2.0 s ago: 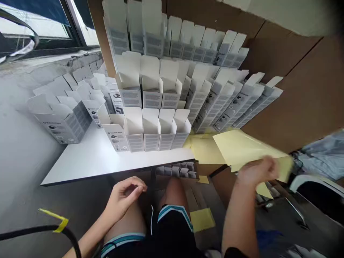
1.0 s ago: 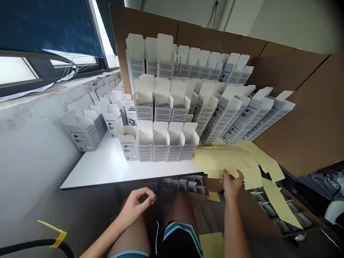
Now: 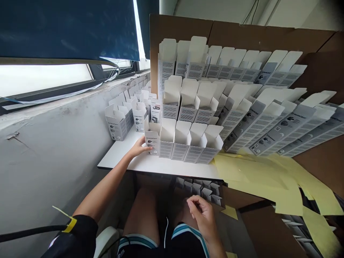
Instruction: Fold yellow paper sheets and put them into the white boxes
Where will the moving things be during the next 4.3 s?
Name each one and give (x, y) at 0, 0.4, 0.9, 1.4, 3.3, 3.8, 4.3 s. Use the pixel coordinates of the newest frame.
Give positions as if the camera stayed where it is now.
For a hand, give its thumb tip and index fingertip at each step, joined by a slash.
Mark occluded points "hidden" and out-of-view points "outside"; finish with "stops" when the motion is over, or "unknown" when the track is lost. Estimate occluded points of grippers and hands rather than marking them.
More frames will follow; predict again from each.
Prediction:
white printed open box: (153, 139) (133, 145) (153, 161) (157, 162) (148, 158) stops
left hand: (152, 146)/(149, 135) (128, 150)/(126, 139) (144, 167)/(134, 149) (155, 176)/(145, 152) (148, 187)/(138, 163) (152, 185)/(148, 166) (153, 187)/(148, 167)
right hand: (188, 199)/(186, 205) (177, 204)/(176, 208) (171, 188)/(171, 193) (169, 192)/(170, 196) (162, 201)/(162, 206) (170, 190)/(168, 194) (161, 182)/(157, 183)

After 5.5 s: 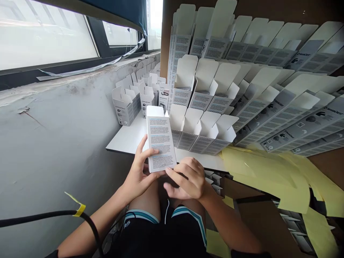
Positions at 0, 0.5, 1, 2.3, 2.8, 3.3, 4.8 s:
white printed open box: (160, 141) (161, 141) (167, 146) (281, 85) (255, 97) (246, 99) (246, 97)
left hand: (161, 171)/(158, 152) (161, 171)/(159, 153) (162, 179)/(163, 168) (219, 134)/(229, 121) (216, 136)/(231, 125) stops
right hand: (165, 182)/(166, 174) (166, 171)/(165, 168) (169, 180)/(180, 165) (260, 102)/(266, 91) (243, 113)/(248, 100) (236, 109)/(239, 101) (246, 104)/(250, 99)

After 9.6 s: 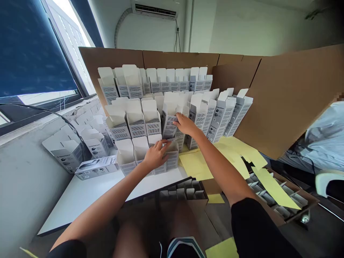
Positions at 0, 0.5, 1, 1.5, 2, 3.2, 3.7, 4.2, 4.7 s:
yellow paper sheet: (209, 163) (209, 163) (209, 163) (209, 163) (209, 163) (210, 162) (205, 165) (201, 184) (134, 227)
white printed open box: (171, 118) (170, 117) (170, 118) (171, 119) (168, 122) (154, 125) stops
white printed open box: (97, 167) (97, 167) (97, 167) (97, 167) (97, 167) (100, 171) (79, 185) (91, 181) (91, 181)
left hand: (166, 154)/(170, 142) (165, 154)/(170, 142) (165, 154)/(170, 142) (166, 154)/(171, 142) (165, 154)/(170, 143) (101, 177)/(101, 166) (83, 188)/(77, 180) (101, 209)/(87, 205) (137, 218)/(143, 213)
right hand: (174, 122)/(175, 118) (174, 121)/(175, 118) (175, 121)/(175, 118) (176, 122)/(176, 118) (171, 126)/(171, 121) (196, 176)/(191, 164) (194, 175)/(190, 170) (193, 189)/(184, 186) (153, 243)/(149, 220)

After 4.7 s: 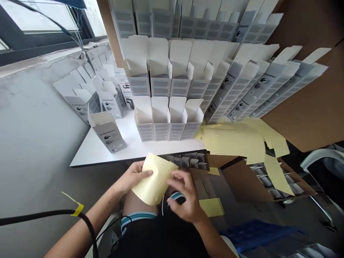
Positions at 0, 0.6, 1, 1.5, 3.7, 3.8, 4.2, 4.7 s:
yellow paper sheet: (155, 179) (151, 178) (153, 185) (154, 207) (230, 139) stops
left hand: (156, 173)/(159, 169) (138, 177)/(140, 171) (138, 187)/(133, 172) (156, 204)/(159, 197) (155, 167)/(155, 174) (156, 167)/(156, 174) (157, 170)/(157, 176) (146, 173)/(147, 173)
right hand: (169, 193)/(168, 176) (163, 176)/(161, 175) (168, 183)/(170, 190) (162, 202)/(171, 209) (241, 144)/(253, 147) unknown

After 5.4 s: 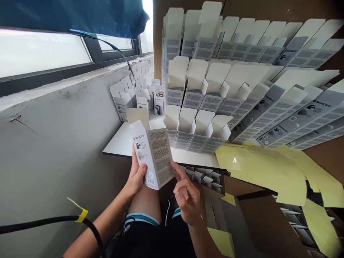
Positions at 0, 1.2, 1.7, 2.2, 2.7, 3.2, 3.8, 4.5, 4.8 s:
white printed open box: (152, 154) (159, 149) (159, 148) (157, 148) (156, 148) (158, 149) (162, 157) (168, 143) (169, 138)
left hand: (143, 162)/(135, 143) (161, 183)/(155, 162) (163, 180)/(153, 157) (161, 178)/(151, 157) (160, 179)/(149, 157) (163, 178)/(153, 158) (163, 193)/(159, 165) (165, 160)/(167, 147) (165, 155)/(167, 144)
right hand: (177, 191)/(175, 197) (175, 185)/(174, 189) (173, 178)/(172, 180) (165, 180)/(165, 181) (163, 184)/(161, 183) (174, 187)/(171, 186) (169, 185)/(165, 185) (173, 160)/(176, 148) (173, 155)/(176, 146)

